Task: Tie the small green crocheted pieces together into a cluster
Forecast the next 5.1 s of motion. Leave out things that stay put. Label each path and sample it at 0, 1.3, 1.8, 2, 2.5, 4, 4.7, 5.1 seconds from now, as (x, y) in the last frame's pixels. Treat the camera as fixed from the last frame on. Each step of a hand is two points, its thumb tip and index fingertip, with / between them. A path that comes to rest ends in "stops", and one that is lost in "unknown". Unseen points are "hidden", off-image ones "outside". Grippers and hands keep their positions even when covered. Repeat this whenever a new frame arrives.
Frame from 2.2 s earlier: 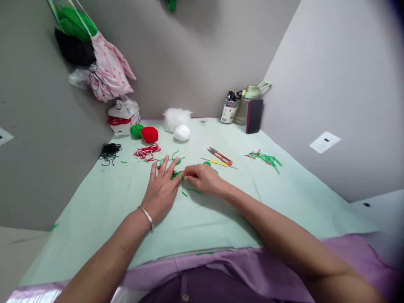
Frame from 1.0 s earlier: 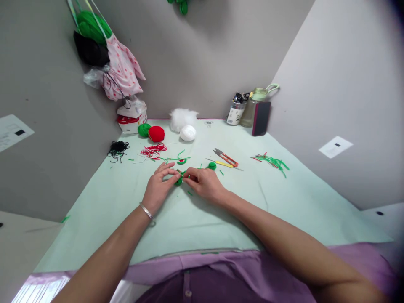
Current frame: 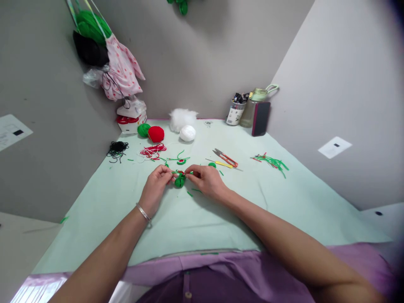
green and red crocheted cluster: (180, 179) (182, 178) (182, 177) (182, 178) (184, 176) (181, 178) (185, 182) (187, 186)
left hand: (174, 173)/(171, 174) (182, 177)/(177, 174) (181, 177)/(177, 174) (181, 177)/(176, 175) (182, 176)/(184, 167) (178, 172)/(179, 171) (183, 175)/(180, 175) (187, 178)/(184, 175)
right hand: (187, 175)/(184, 175) (190, 167)/(191, 169) (190, 168)/(191, 170) (189, 168)/(191, 171) (190, 165)/(193, 168) (189, 173)/(185, 176) (186, 175)/(189, 176) (189, 172)/(188, 174)

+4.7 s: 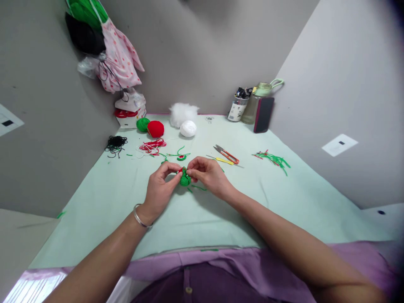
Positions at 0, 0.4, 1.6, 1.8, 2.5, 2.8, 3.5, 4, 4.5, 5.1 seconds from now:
green and red crocheted cluster: (185, 178) (187, 182) (188, 182) (188, 184) (187, 189) (187, 188) (187, 192) (183, 186) stops
orange thread snips: (227, 155) (227, 155) (227, 155) (227, 155) (227, 155) (227, 155) (227, 155) (227, 155) (228, 153) (216, 157)
left hand: (183, 171)/(180, 171) (188, 174)/(185, 171) (193, 178)/(188, 173) (193, 180)/(188, 175) (193, 178)/(191, 182) (192, 176)/(192, 181) (194, 179)/(191, 180) (187, 173)/(187, 166) (187, 170)/(186, 164) (186, 166)/(184, 162)
right hand: (187, 171)/(189, 172) (189, 167)/(189, 170) (190, 165)/(192, 167) (188, 167)/(191, 169) (193, 161)/(196, 163) (193, 159)/(196, 162) (197, 155)/(200, 161) (216, 165)/(216, 169) (228, 152)/(227, 149) (215, 159)/(208, 163)

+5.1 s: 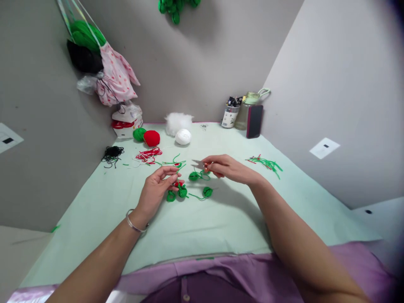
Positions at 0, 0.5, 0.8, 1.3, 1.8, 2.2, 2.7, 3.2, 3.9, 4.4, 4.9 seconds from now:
green and red crocheted cluster: (177, 191) (177, 193) (178, 194) (177, 196) (182, 188) (191, 169) (196, 169) (192, 172) (185, 168) (190, 166) (188, 164)
orange thread snips: (206, 165) (190, 183) (191, 185) (216, 153) (226, 164) stops
left hand: (179, 174)/(178, 170) (181, 175)/(179, 172) (183, 176)/(182, 173) (182, 175)/(180, 172) (182, 172)/(181, 167) (183, 161)/(182, 153) (199, 170)/(196, 167) (195, 166)/(195, 171) (183, 157)/(181, 164) (183, 153)/(180, 157) (185, 150)/(185, 149)
right hand: (208, 166)/(201, 170) (191, 185)/(191, 190) (190, 186)/(197, 193) (213, 153)/(212, 157) (183, 178)/(178, 175) (196, 163)/(193, 155) (200, 159)/(201, 150) (199, 160)/(198, 154) (197, 164)/(195, 159) (197, 166)/(197, 162) (192, 169)/(194, 165)

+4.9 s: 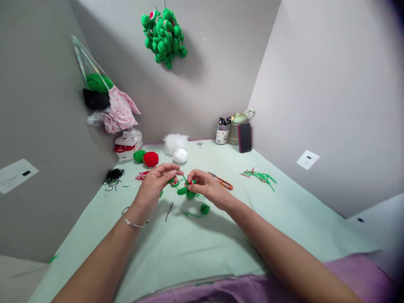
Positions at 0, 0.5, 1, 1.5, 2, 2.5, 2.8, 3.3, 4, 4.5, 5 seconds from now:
green and red crocheted cluster: (179, 186) (170, 185) (175, 189) (180, 200) (174, 187) stops
small green crocheted ball: (205, 210) (205, 210) (205, 210) (205, 210) (203, 210) (186, 196) (183, 206) (178, 199) hidden hidden hidden
left hand: (180, 171)/(180, 169) (169, 169)/(172, 170) (171, 178)/(176, 176) (177, 189)/(180, 184) (201, 206)/(198, 212) (196, 183)/(194, 187) (194, 195)/(196, 205) (184, 182)/(190, 180) (183, 188)/(190, 177) stops
right hand: (187, 188)/(189, 184) (213, 196)/(214, 205) (213, 203)/(211, 208) (212, 185)/(208, 188) (210, 169)/(212, 175) (194, 176)/(197, 182) (197, 175)/(201, 179) (195, 177)/(196, 181) (194, 179)/(195, 181) (190, 187)/(186, 189) (191, 188)/(184, 188)

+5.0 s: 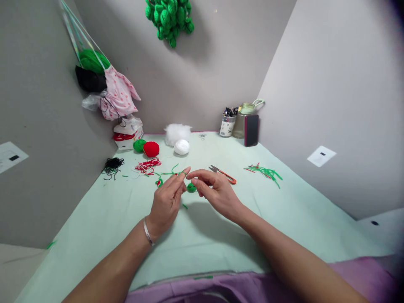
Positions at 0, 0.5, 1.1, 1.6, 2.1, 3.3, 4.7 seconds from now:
small green crocheted ball: hidden hidden hidden hidden (192, 186) (183, 190) (183, 191)
left hand: (183, 184)/(192, 168) (183, 184)/(193, 169) (185, 186)/(193, 170) (185, 185)/(192, 172) (184, 186)/(191, 177) (184, 182)/(184, 180) (184, 183)/(183, 177)
right hand: (193, 181)/(185, 181) (193, 183)/(185, 181) (193, 180)/(186, 182) (191, 180)/(188, 184) (190, 181)/(190, 186) stops

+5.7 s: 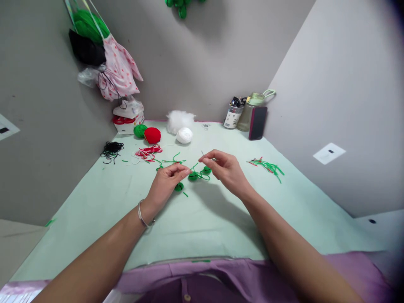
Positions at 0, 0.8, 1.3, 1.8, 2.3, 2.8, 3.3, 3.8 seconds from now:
small green crocheted ball: (179, 187) (185, 189) (185, 189) (188, 181) stops
left hand: (191, 170)/(191, 174) (191, 170)/(191, 184) (190, 171)/(195, 178) (190, 173)/(195, 177) (189, 173)/(197, 171) (190, 174)/(198, 170) (186, 175)/(196, 166) (181, 181)/(195, 168)
right hand: (203, 159)/(203, 164) (194, 171)/(196, 179) (195, 167)/(193, 172) (192, 173)/(188, 178) (192, 174)/(189, 178) (192, 174)/(192, 180) stops

